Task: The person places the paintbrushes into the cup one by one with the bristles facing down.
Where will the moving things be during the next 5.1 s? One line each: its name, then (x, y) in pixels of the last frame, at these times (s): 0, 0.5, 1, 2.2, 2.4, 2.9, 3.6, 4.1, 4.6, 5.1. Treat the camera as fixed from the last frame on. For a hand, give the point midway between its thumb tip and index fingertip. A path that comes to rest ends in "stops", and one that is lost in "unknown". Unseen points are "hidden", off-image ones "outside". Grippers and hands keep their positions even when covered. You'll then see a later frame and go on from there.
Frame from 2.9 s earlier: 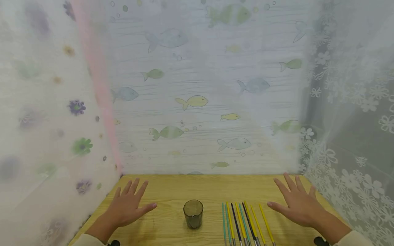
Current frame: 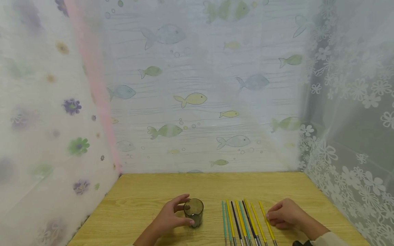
yellow paintbrush: (268, 223) (268, 223) (268, 223) (247, 194) (245, 190) (234, 184) (215, 186) (207, 194) (205, 197) (205, 197)
right hand: (265, 215) (262, 218) (263, 219) (244, 185) (241, 179) (233, 175) (216, 182) (206, 190) (203, 194) (204, 195)

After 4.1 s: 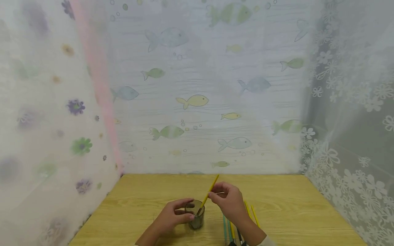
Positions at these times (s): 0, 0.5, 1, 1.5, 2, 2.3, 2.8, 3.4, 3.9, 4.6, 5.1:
thin yellow paintbrush: (256, 219) (256, 219) (256, 219) (256, 219) (256, 219) (256, 219) (256, 219) (256, 219) (256, 219) (256, 219) (258, 228)
right hand: (208, 191) (204, 195) (205, 196) (207, 195) (212, 190) (219, 187) (233, 187) (250, 194) (260, 199) (256, 211) (251, 217)

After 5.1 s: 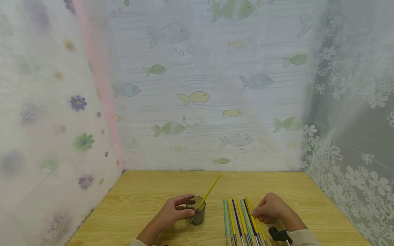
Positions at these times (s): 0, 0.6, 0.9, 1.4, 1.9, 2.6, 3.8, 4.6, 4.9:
thin yellow paintbrush: (259, 223) (257, 224) (256, 224) (257, 223) (261, 223) (263, 223) (259, 213) (247, 195) (240, 193)
right hand: (252, 214) (250, 215) (249, 214) (249, 213) (257, 212) (257, 216) (253, 202) (243, 186) (238, 184)

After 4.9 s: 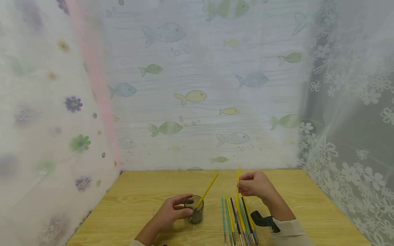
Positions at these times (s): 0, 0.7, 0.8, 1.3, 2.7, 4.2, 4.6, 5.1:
thin yellow paintbrush: (238, 191) (226, 185) (226, 183) (219, 184) (208, 191) stops
right hand: (236, 182) (225, 178) (225, 176) (220, 179) (209, 185) (207, 191) (210, 188) (215, 184)

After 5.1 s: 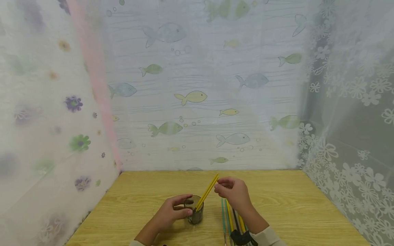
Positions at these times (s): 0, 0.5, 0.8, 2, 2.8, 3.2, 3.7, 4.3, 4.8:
right hand: (214, 183) (220, 178) (227, 179) (255, 188) (259, 205) (253, 209) (249, 211) (245, 213) (245, 213)

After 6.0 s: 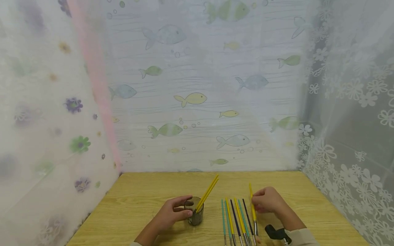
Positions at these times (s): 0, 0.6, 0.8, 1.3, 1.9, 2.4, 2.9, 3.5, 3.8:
thick yellow paintbrush: (253, 209) (251, 198) (249, 194) (246, 190) (244, 183) (238, 182) (229, 185) (220, 193) (217, 196)
right hand: (250, 199) (250, 189) (248, 186) (246, 181) (247, 176) (241, 176) (231, 181) (220, 191) (217, 194)

